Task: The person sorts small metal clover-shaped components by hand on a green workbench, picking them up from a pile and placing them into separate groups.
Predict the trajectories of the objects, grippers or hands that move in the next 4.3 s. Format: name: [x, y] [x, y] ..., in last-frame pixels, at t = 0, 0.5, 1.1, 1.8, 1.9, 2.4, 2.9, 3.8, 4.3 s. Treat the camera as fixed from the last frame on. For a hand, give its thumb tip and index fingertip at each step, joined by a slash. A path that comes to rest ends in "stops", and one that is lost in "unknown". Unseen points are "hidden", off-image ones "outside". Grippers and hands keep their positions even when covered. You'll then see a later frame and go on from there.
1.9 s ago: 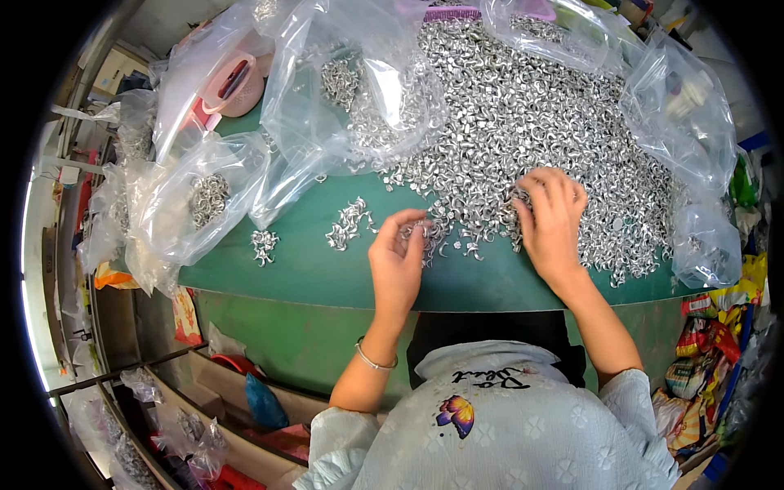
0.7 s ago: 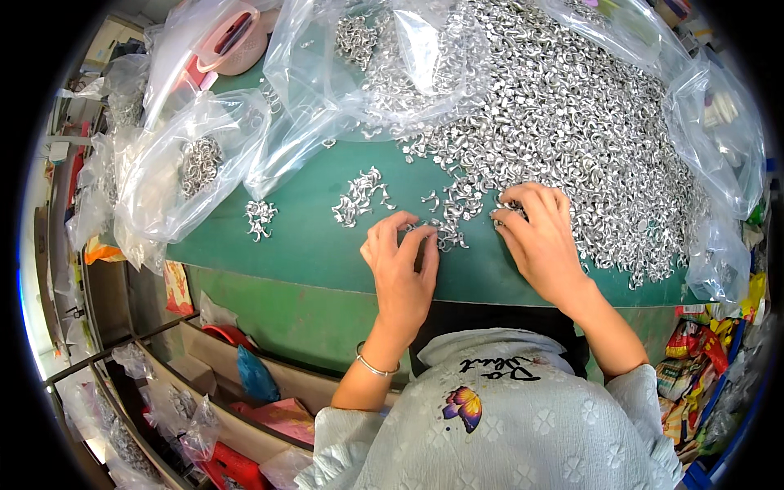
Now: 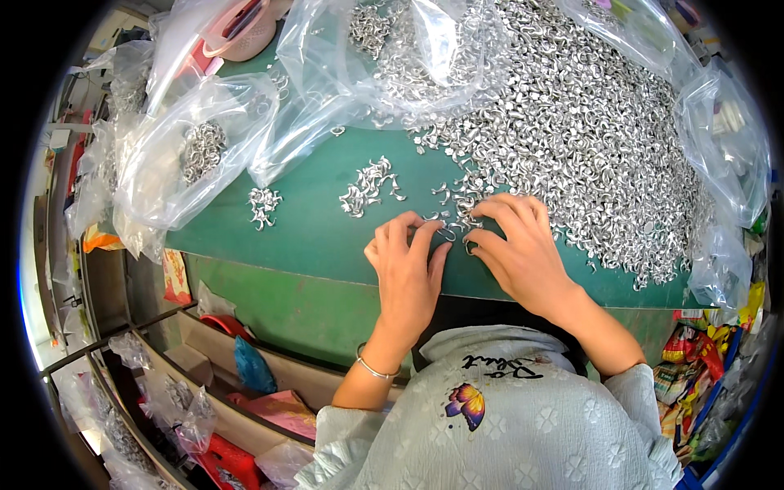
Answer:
left hand: [441, 246]/[439, 223] [437, 233]/[437, 226] [422, 214]/[422, 207] [563, 35]/[560, 16] [498, 123]/[506, 97] [469, 269]/[465, 250] [476, 256]/[478, 235] [437, 244]/[430, 217] [437, 268]/[438, 257]
right hand: [480, 253]/[474, 238] [493, 240]/[496, 229] [504, 226]/[502, 214] [515, 225]/[507, 211] [517, 231]/[509, 214] [505, 257]/[504, 242] [518, 263]/[518, 249] [474, 245]/[467, 224] [453, 248]/[431, 230]

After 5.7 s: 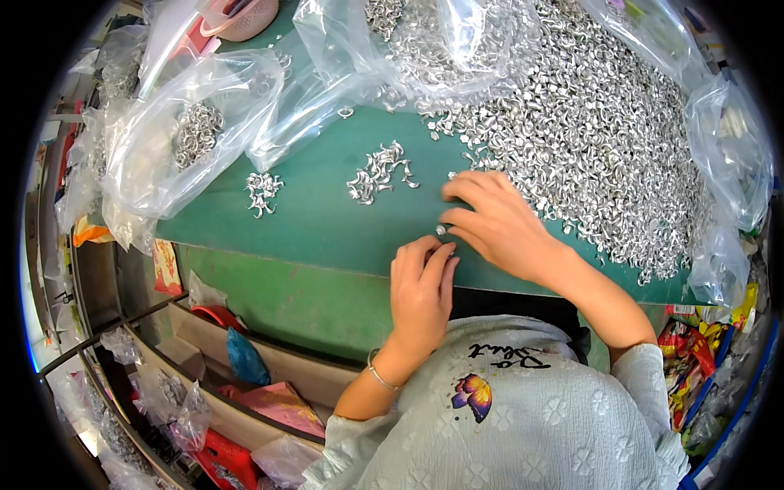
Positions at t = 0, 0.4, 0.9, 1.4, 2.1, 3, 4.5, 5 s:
left hand: [453, 261]/[449, 244] [427, 251]/[425, 237] [425, 252]/[426, 239] [430, 246]/[432, 233] [458, 243]/[466, 220] [436, 251]/[441, 231] [446, 256]/[449, 235] [469, 255]/[469, 233]
right hand: [460, 229]/[450, 216] [457, 238]/[450, 220] [496, 196]/[491, 183] [499, 177]/[500, 168] [492, 185]/[491, 173] [510, 209]/[511, 194] [485, 237]/[486, 232] [490, 195]/[490, 187]

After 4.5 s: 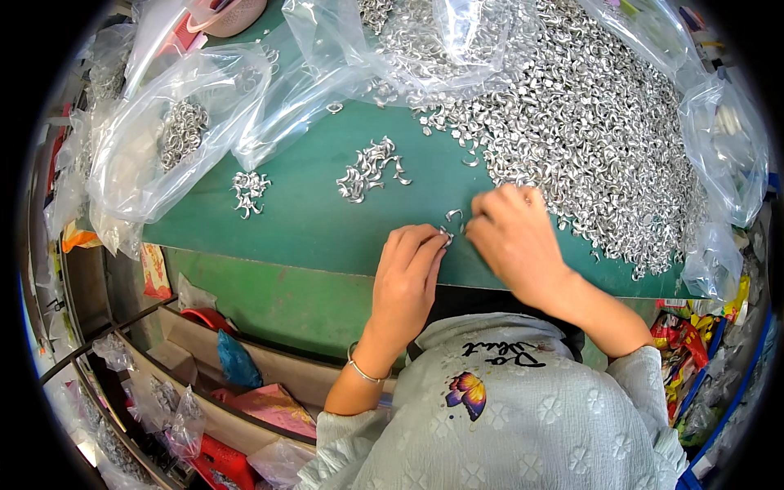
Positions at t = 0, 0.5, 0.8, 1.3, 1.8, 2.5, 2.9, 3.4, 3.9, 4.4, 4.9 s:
left hand: [439, 254]/[443, 233] [463, 253]/[463, 231] [457, 255]/[461, 238] [456, 254]/[460, 241] [443, 260]/[447, 234] [455, 253]/[452, 213] [451, 252]/[448, 233] [450, 254]/[436, 214] [446, 246]/[455, 224] [434, 233]/[422, 197] [442, 238]/[449, 208]
right hand: [480, 235]/[480, 230] [484, 191]/[483, 183] [481, 164]/[483, 149] [484, 165]/[482, 153] [488, 162]/[480, 151] [466, 145]/[473, 136] [475, 160]/[481, 154] [460, 188]/[467, 178] [507, 186]/[505, 167] [502, 201]/[505, 165] [529, 167]/[535, 151]

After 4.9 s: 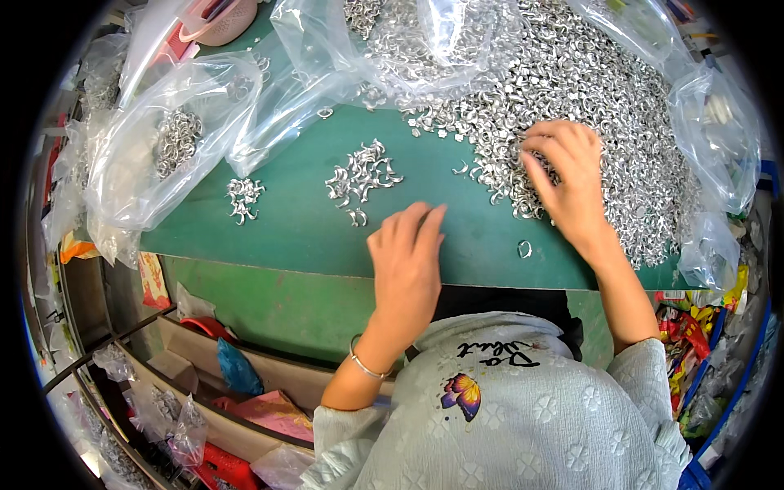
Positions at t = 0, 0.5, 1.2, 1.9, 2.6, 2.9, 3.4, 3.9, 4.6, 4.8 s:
left hand: [435, 237]/[441, 208] [448, 240]/[457, 211] [467, 239]/[465, 201] [459, 234]/[459, 209] [401, 223]/[396, 210] [444, 239]/[444, 209] [452, 239]/[457, 220] [450, 240]/[457, 225] [444, 209]/[442, 199] [429, 205]/[425, 195]
right hand: [519, 164]/[524, 148] [532, 175]/[537, 161] [485, 228]/[489, 218] [501, 212]/[503, 204] [406, 193]/[405, 183] [475, 172]/[472, 150] [524, 212]/[524, 197] [477, 201]/[473, 195] [495, 202]/[490, 185] [465, 184]/[458, 169]

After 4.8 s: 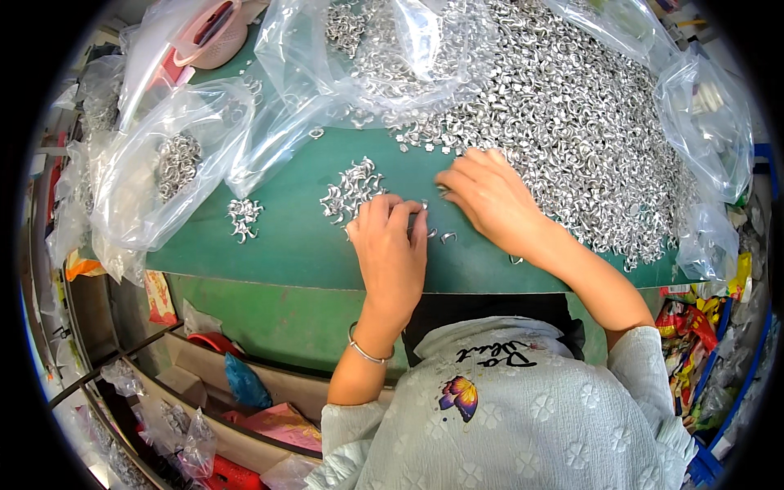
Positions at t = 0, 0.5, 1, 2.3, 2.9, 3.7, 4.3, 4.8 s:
small curved silver metal piece: hidden hidden hidden [432, 215] [445, 236] [444, 261] [451, 270] [452, 271]
left hand: [421, 217]/[417, 208] [420, 219]/[415, 202] [407, 242]/[404, 225] [416, 236]/[410, 215] [441, 250]/[430, 231] [434, 266]/[435, 246] [439, 274]/[442, 256] [439, 272]/[446, 256]
right hand: [455, 195]/[448, 181] [455, 197]/[450, 191] [452, 213]/[449, 206] [446, 215]/[442, 204] [452, 227]/[459, 221] [453, 276]/[454, 257] [459, 286]/[460, 269] [464, 274]/[464, 260]

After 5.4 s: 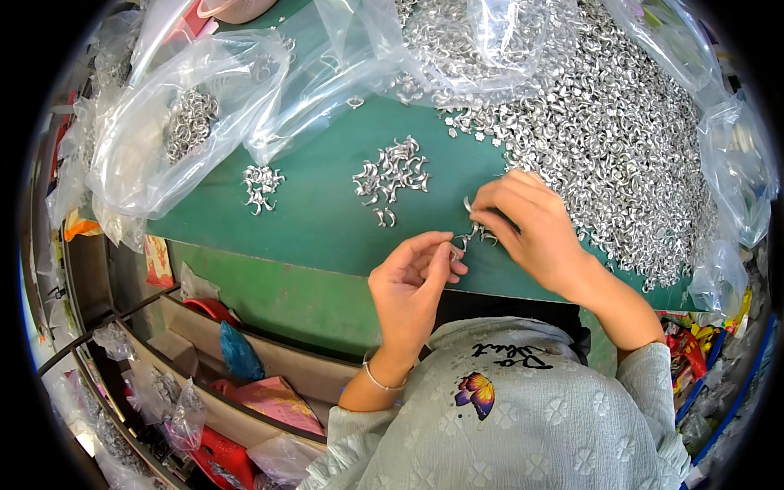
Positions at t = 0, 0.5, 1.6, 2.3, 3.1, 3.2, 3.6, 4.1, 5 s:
small curved silver metal piece: [456, 254] [476, 258] [485, 259] [487, 232] [478, 242] [477, 241] hidden hidden hidden
left hand: [447, 248]/[449, 230] [468, 262]/[471, 234] [478, 268]/[478, 246] [470, 248]/[468, 219] [472, 253]/[475, 233] [474, 253]/[479, 234] [470, 251]/[470, 228] [496, 257]/[497, 228] [494, 224]/[498, 209]
right hand: [478, 220]/[481, 210] [490, 264]/[490, 250] [493, 278]/[495, 260] outside [513, 227]/[517, 189] [518, 231]/[522, 200] [491, 217]/[499, 209] [521, 197]/[519, 185] [526, 213]/[530, 206]

